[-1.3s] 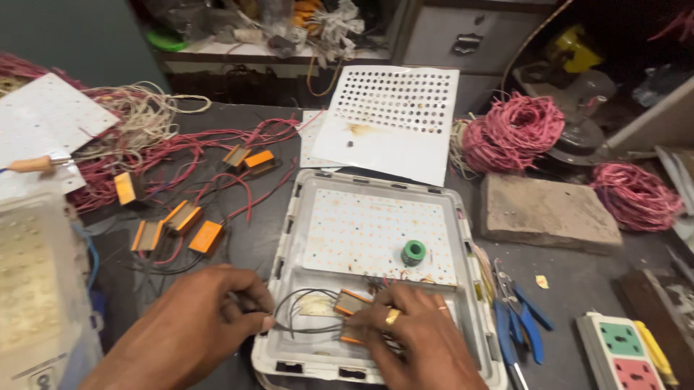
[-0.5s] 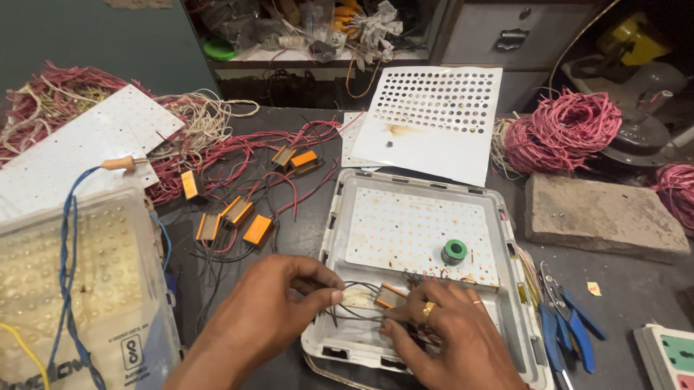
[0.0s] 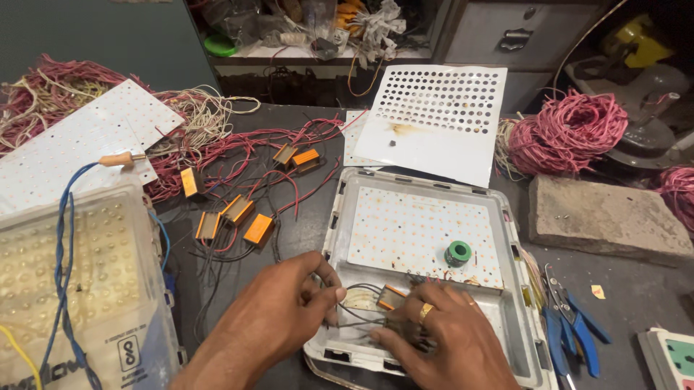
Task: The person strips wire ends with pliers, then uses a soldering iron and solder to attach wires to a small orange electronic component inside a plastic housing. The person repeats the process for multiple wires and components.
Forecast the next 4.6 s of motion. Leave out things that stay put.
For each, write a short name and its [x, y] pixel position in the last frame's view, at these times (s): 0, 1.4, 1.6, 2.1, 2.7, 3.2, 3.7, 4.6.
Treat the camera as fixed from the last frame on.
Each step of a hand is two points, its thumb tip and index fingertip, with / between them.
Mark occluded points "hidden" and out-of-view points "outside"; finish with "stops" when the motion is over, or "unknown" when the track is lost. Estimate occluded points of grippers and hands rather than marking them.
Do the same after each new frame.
left hand: [345, 288]/[334, 287] [370, 304]/[351, 310] [367, 305]/[345, 312] [364, 304]/[344, 310] [366, 293]/[351, 301] [378, 288]/[379, 277] [387, 281]/[387, 278] [398, 278]/[398, 273]
right hand: [375, 337]/[390, 320] [396, 303]/[385, 271] [398, 308]/[378, 269] [379, 298]/[368, 266] [381, 292]/[388, 298] [392, 292]/[392, 289] [403, 300]/[404, 274] [560, 309]/[575, 311]

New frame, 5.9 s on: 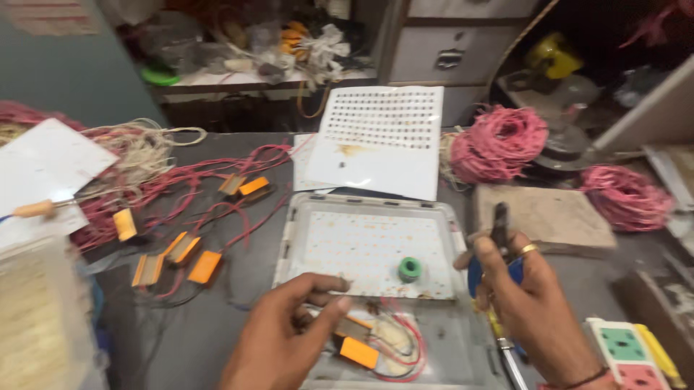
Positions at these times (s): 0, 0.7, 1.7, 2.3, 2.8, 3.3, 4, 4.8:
blue-handled wire stripper pliers: [498, 251] [409, 306] [391, 301] [389, 301] [385, 292] [505, 244] [406, 300] [394, 294]
left hand: [341, 306]/[344, 286] [360, 311]/[354, 303] [349, 300]/[347, 287] [353, 294]/[351, 296] [356, 291]/[360, 292] [353, 313]/[357, 306] [276, 267]/[294, 272] [313, 328]/[306, 322]
right hand: [481, 248]/[471, 259] [380, 305]/[376, 296] [372, 306]/[376, 268] [373, 302]/[385, 286] [372, 293]/[386, 286] [454, 237]/[452, 239] [381, 295]/[383, 296] [390, 292]/[388, 297]

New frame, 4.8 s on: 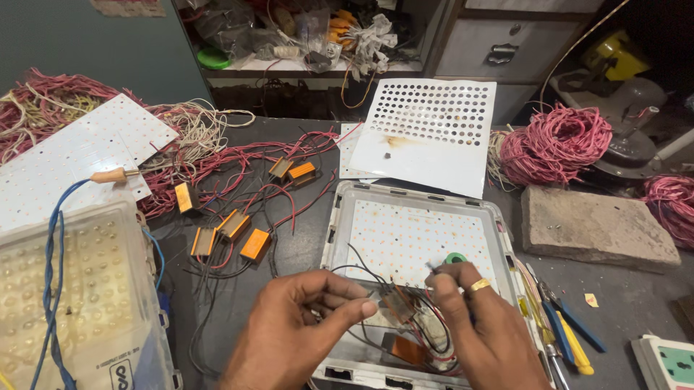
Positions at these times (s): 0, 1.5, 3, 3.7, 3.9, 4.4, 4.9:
blue-handled wire stripper pliers: [449, 284] [419, 338] [432, 295] [429, 296] [428, 293] [442, 280] [603, 255]
orange LED driver with wires: [403, 348] [386, 341] [404, 335] [403, 336] [403, 336] [415, 340] [424, 354]
left hand: [370, 307]/[360, 301] [360, 313]/[336, 313] [392, 300]/[396, 294] [398, 298]/[402, 298] [399, 297]/[404, 293] [420, 286]/[421, 285] [411, 329]/[417, 318]
right hand: [444, 281]/[439, 287] [396, 350]/[393, 320] [415, 301]/[420, 274] [419, 302]/[422, 278] [419, 301]/[426, 284] [438, 288]/[446, 279] [540, 220]/[527, 228]

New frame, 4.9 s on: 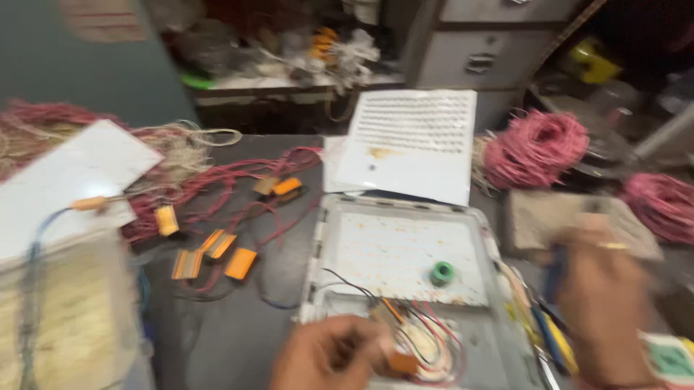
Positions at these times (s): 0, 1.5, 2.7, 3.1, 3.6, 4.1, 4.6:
blue-handled wire stripper pliers: [564, 260] [516, 311] stops
orange LED driver with wires: [400, 363] [371, 340] [378, 343] [383, 345] [380, 342] stops
left hand: [385, 339]/[392, 328] [338, 293]/[338, 287] [370, 288]/[372, 289] [374, 287]/[372, 283] [374, 303]/[374, 302] [377, 305]/[379, 300] [373, 301]/[373, 294]
right hand: [508, 226]/[497, 233] [392, 301]/[383, 296] [384, 300]/[382, 297] [391, 299]/[387, 280] [407, 319]/[388, 289] [403, 312]/[411, 302] [406, 316]/[401, 295]

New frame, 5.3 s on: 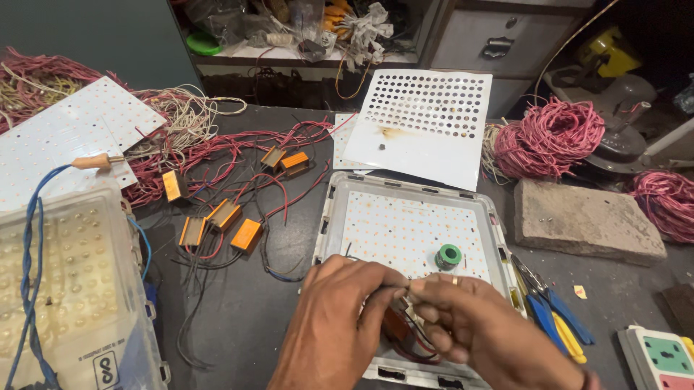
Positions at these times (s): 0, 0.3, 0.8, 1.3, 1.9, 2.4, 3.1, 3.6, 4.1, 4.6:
left hand: [389, 291]/[395, 282] [381, 283]/[382, 268] [389, 289]/[392, 279] [391, 284]/[390, 275] [388, 292]/[393, 280] [388, 293]/[390, 279] [343, 263]/[328, 237] [361, 275]/[343, 282] [384, 280]/[375, 277] [391, 278]/[377, 273]
right hand: [418, 284]/[420, 308] [424, 295]/[423, 276] [413, 294]/[412, 291] [419, 304]/[419, 283] [420, 291]/[410, 295] [415, 304]/[418, 288] [416, 299]/[413, 301] [437, 294]/[435, 300] [423, 290]/[427, 281] [438, 283]/[436, 272]

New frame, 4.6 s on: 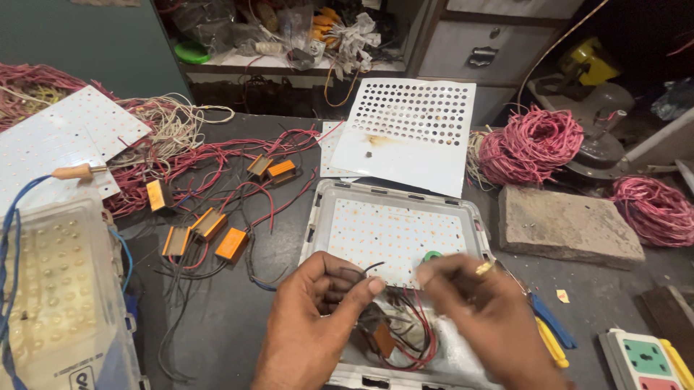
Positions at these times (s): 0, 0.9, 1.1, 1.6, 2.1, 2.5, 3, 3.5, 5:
blue-handled wire stripper pliers: [539, 308] [531, 306] [560, 287] [473, 262] [456, 268] [448, 273] [413, 292] [413, 288] [407, 283]
left hand: [375, 286]/[362, 282] [368, 291]/[371, 280] [377, 289]/[369, 281] [392, 310]/[394, 305] [396, 322]/[391, 317] [381, 281]/[382, 284] [370, 275]/[372, 270] [372, 274]/[372, 267] [371, 270]/[382, 284]
right hand: [423, 290]/[421, 279] [530, 319]/[535, 294] [553, 288]/[559, 275] [440, 273]/[440, 259] [421, 293]/[423, 276] [430, 278]/[431, 263] [407, 302]/[399, 257] [401, 299]/[403, 264] [399, 295]/[409, 261]

